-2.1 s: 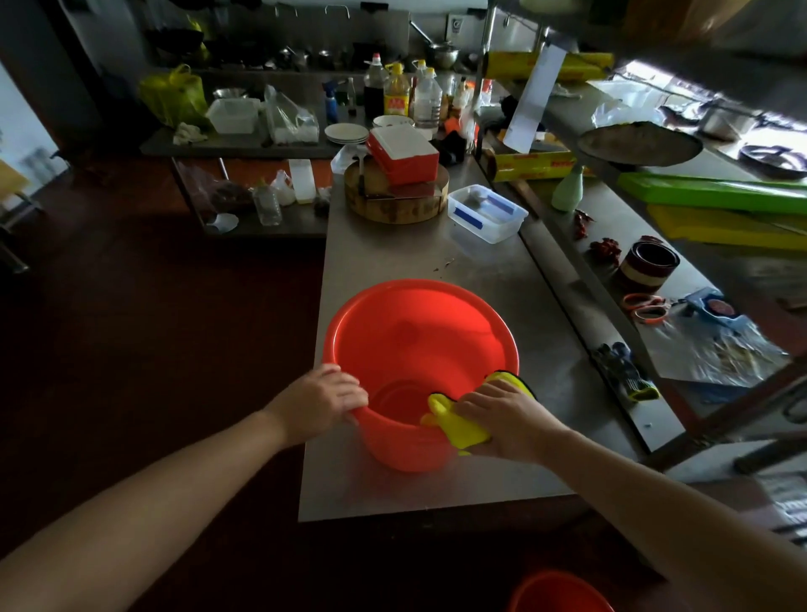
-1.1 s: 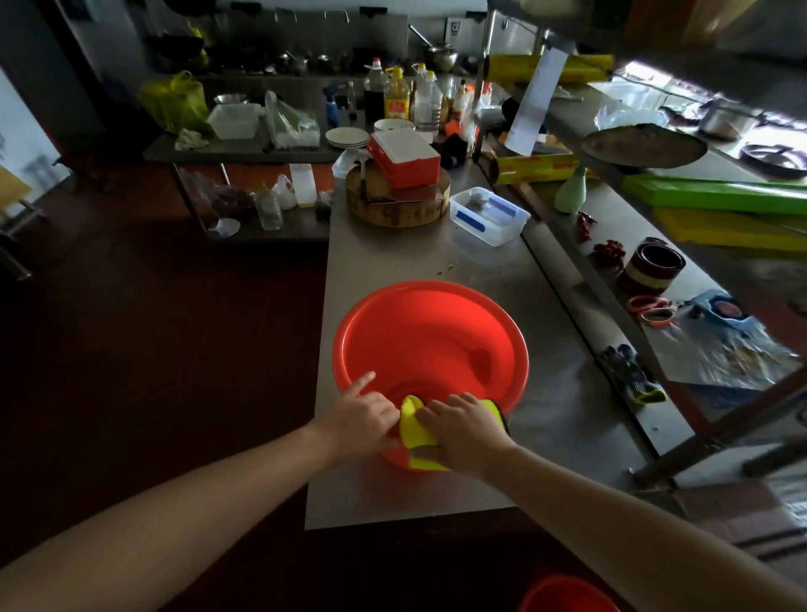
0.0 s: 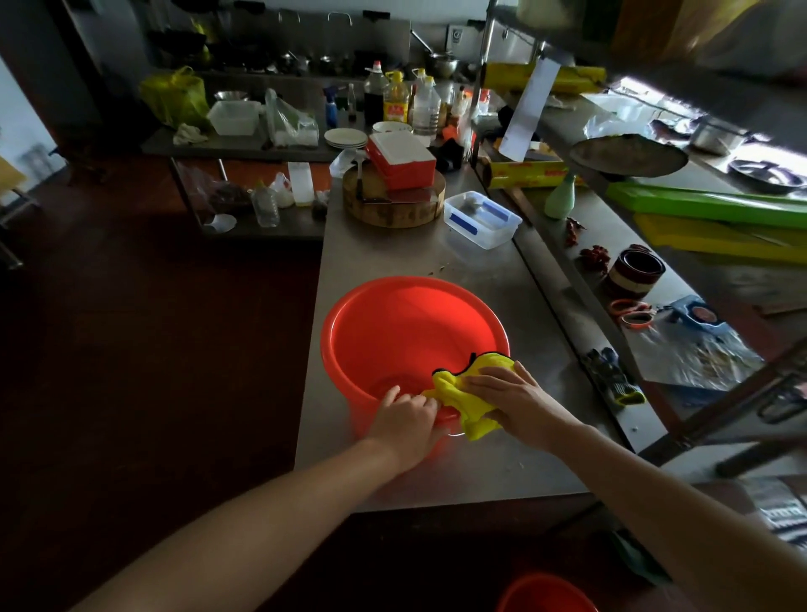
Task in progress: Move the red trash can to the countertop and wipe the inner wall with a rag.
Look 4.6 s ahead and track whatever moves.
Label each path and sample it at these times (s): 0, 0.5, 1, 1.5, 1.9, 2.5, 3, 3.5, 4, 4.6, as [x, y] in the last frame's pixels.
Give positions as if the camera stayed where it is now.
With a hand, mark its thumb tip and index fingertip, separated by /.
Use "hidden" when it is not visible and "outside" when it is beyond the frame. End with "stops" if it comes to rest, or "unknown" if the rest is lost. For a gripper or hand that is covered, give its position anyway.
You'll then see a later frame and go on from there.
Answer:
red plastic bucket with wire handle: [412, 367] [402, 366] [388, 365] [388, 365] [388, 365] [388, 365] [389, 371] [427, 409] [400, 418] [375, 409]
yellow rag with black trim: [473, 394] [498, 355] [452, 363] [451, 366] [460, 380] [463, 375] [505, 376] [516, 341] [439, 366] [447, 363]
left hand: [447, 425]/[433, 407] [384, 421]/[387, 396] [440, 357]/[443, 371] [428, 336]/[430, 319] [434, 353]/[430, 336] [456, 347]/[471, 356] [433, 412]/[435, 393] [418, 337]/[416, 321] [375, 353]/[362, 312] [365, 362]/[367, 316]
right hand: [478, 412]/[461, 379] [522, 377]/[507, 341] [461, 382]/[447, 350] [465, 330]/[473, 313] [476, 357]/[474, 337] [448, 415]/[471, 366] [523, 373]/[519, 385] [532, 334]/[531, 354] [442, 374]/[432, 370] [452, 374]/[447, 370]

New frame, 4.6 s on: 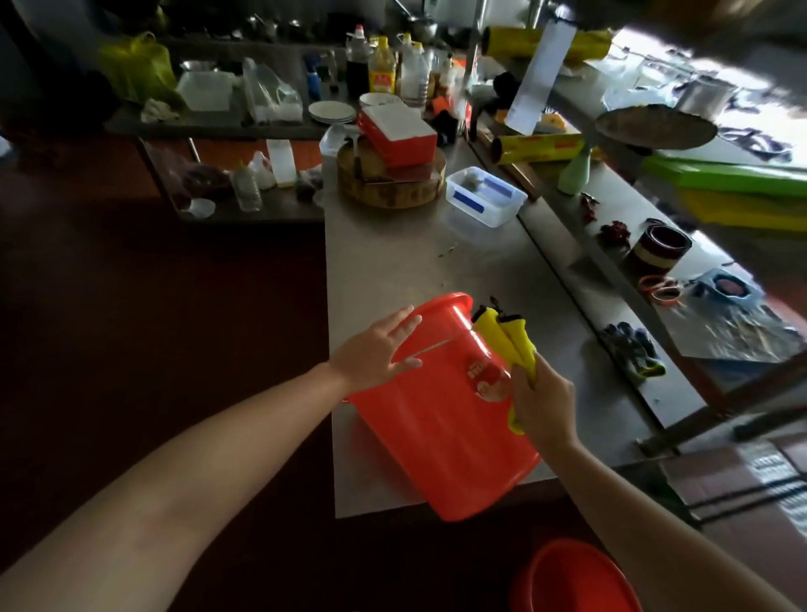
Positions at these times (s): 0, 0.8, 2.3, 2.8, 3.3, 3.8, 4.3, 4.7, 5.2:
yellow rag with black trim: [512, 356] [490, 377] [434, 388] [416, 395] [456, 371] [474, 372] [427, 413] [444, 398] [492, 387]
left hand: [421, 360]/[415, 310] [380, 324]/[376, 303] [352, 358]/[360, 329] [348, 358]/[358, 338] [356, 346]/[364, 340] [381, 341]/[372, 354] [373, 332]/[375, 344] [373, 335]/[373, 347] [374, 333]/[379, 331]
right hand: [522, 368]/[510, 363] [466, 390]/[469, 365] [390, 402]/[386, 365] [373, 417]/[370, 373] [425, 371]/[434, 328] [450, 358]/[465, 324] [385, 450]/[374, 403] [409, 420]/[402, 373] [474, 375]/[485, 339]

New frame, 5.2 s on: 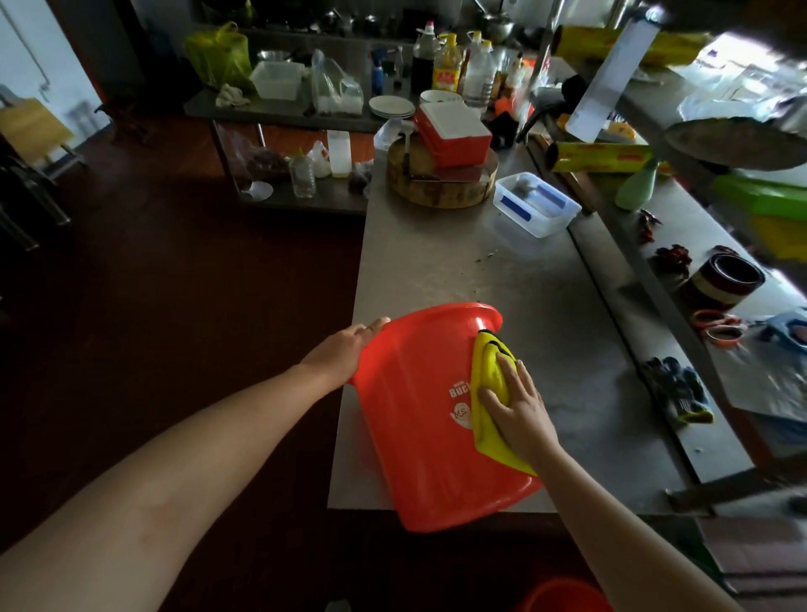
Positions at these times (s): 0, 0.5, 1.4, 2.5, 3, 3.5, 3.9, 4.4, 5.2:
red plastic bucket with wire handle: [443, 416] [441, 418] [438, 409] [424, 406] [433, 406] [436, 402] [433, 405] [421, 404] [415, 405]
yellow rag with black trim: [499, 405] [462, 410] [503, 418] [439, 437] [495, 445] [424, 468] [483, 464] [439, 453] [411, 397]
left hand: [383, 330]/[391, 328] [383, 323]/[417, 304] [383, 322]/[419, 299] [371, 318]/[420, 297] [398, 313]/[442, 292] [400, 311]/[443, 291] [399, 312]/[441, 292] [389, 311]/[426, 299] [382, 313]/[415, 300]
right hand: [481, 389]/[500, 353] [415, 420]/[427, 367] [467, 421]/[483, 370] [400, 468]/[401, 408] [457, 443]/[479, 397] [397, 527]/[382, 465] [455, 477]/[474, 426] [416, 507]/[393, 450] [367, 425]/[367, 375]

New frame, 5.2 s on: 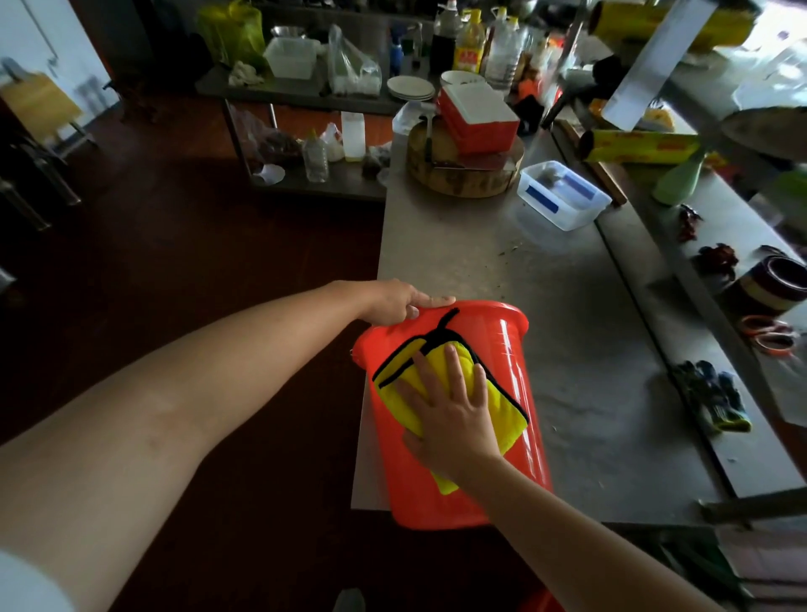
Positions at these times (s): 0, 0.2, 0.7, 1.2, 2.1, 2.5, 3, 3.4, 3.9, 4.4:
red plastic bucket with wire handle: [453, 413] [452, 411] [452, 412] [448, 413] [436, 418] [425, 420] [421, 422] [417, 423] [396, 425] [394, 425]
yellow rag with black trim: [448, 404] [460, 459] [467, 433] [470, 399] [474, 408] [460, 389] [478, 476] [461, 473] [436, 379] [450, 476]
left hand: [418, 313]/[454, 300] [418, 313]/[454, 300] [412, 313]/[448, 299] [390, 319]/[445, 299] [424, 307]/[447, 293] [385, 311]/[425, 296] [391, 316]/[417, 298] [439, 310]/[443, 300] [398, 310]/[406, 305] [393, 310]/[402, 306]
right hand: [402, 432]/[401, 378] [417, 502]/[410, 441] [421, 453]/[423, 395] [429, 409]/[437, 356] [431, 406]/[447, 352] [418, 386]/[432, 336] [438, 484]/[450, 427] [417, 480]/[433, 420] [401, 370]/[417, 323] [413, 481]/[426, 424]

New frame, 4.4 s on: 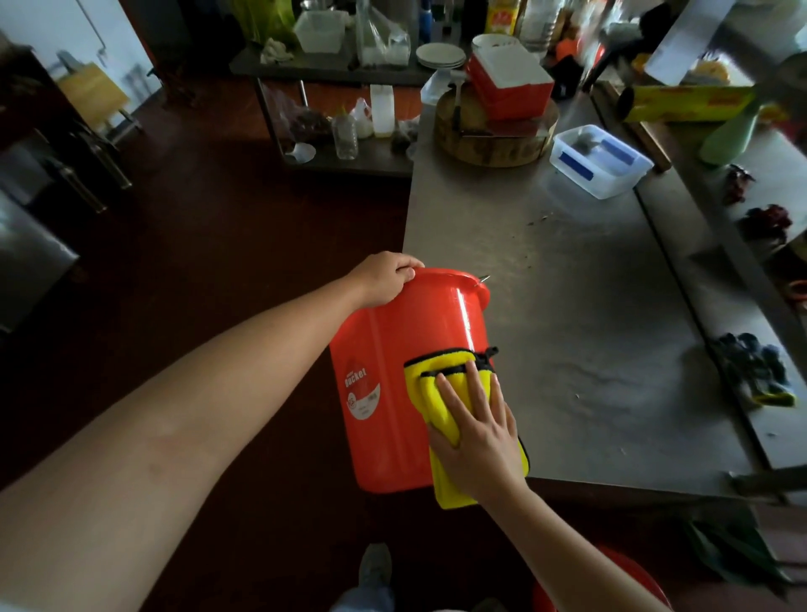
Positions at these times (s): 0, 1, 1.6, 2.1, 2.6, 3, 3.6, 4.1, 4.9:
red plastic bucket with wire handle: [412, 380] [500, 394] [488, 383] [492, 383] [502, 381] [497, 380] [502, 380] [504, 379] [511, 379]
yellow rag with black trim: [463, 424] [508, 381] [533, 345] [552, 357] [481, 384] [534, 360] [558, 360] [498, 394] [580, 397]
left hand: [412, 270]/[422, 267] [465, 296]/[468, 287] [434, 294]/[442, 284] [448, 284]/[457, 272] [473, 275]/[482, 264] [451, 276]/[474, 263] [465, 276]/[489, 263] [466, 274]/[487, 261] [478, 337]/[496, 275]
right hand: [428, 427]/[442, 376] [458, 389]/[469, 332] [496, 333]/[516, 290] [529, 339]/[552, 306] [440, 407]/[430, 362] [505, 362]/[512, 316] [524, 353]/[545, 315] [458, 412]/[457, 363] [567, 378]/[590, 348]

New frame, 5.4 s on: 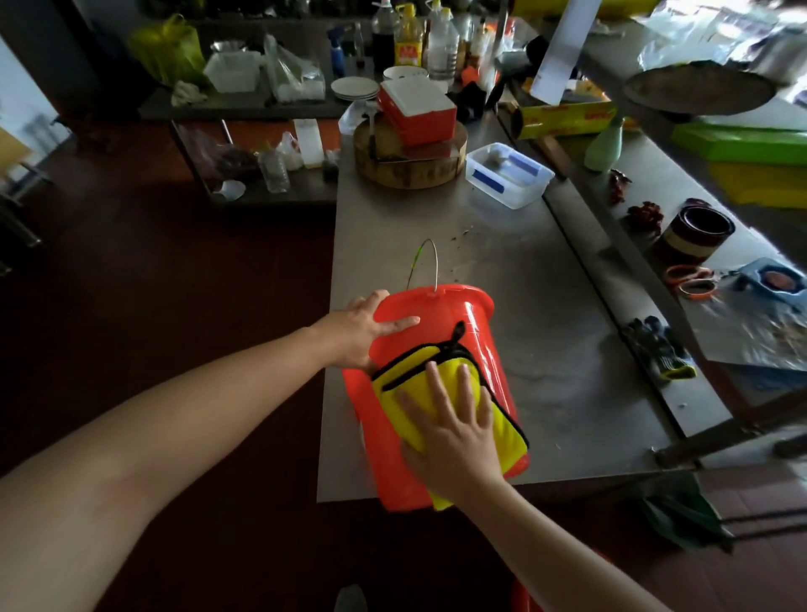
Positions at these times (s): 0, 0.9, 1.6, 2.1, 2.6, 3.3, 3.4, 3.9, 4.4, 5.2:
red plastic bucket with wire handle: [429, 396] [429, 393] [430, 393] [424, 393] [421, 393] [424, 391] [423, 392] [417, 389] [423, 386] [409, 390]
yellow rag with black trim: [449, 418] [511, 430] [437, 459] [440, 439] [425, 355] [451, 447] [450, 430] [433, 362] [442, 436] [440, 351]
left hand: [383, 376]/[417, 317] [389, 380]/[427, 316] [373, 384]/[410, 320] [367, 312]/[386, 290] [366, 305]/[388, 290] [365, 305]/[387, 287] [362, 306]/[386, 289] [348, 312]/[368, 289] [402, 286]/[417, 257] [377, 292]/[412, 275]
right hand: [399, 444]/[401, 388] [496, 421]/[517, 385] [407, 515]/[396, 452] [397, 474]/[395, 417] [377, 368]/[382, 321] [412, 470]/[417, 416] [410, 447]/[415, 394] [397, 374]/[402, 329] [401, 457]/[409, 403] [403, 350]/[414, 311]

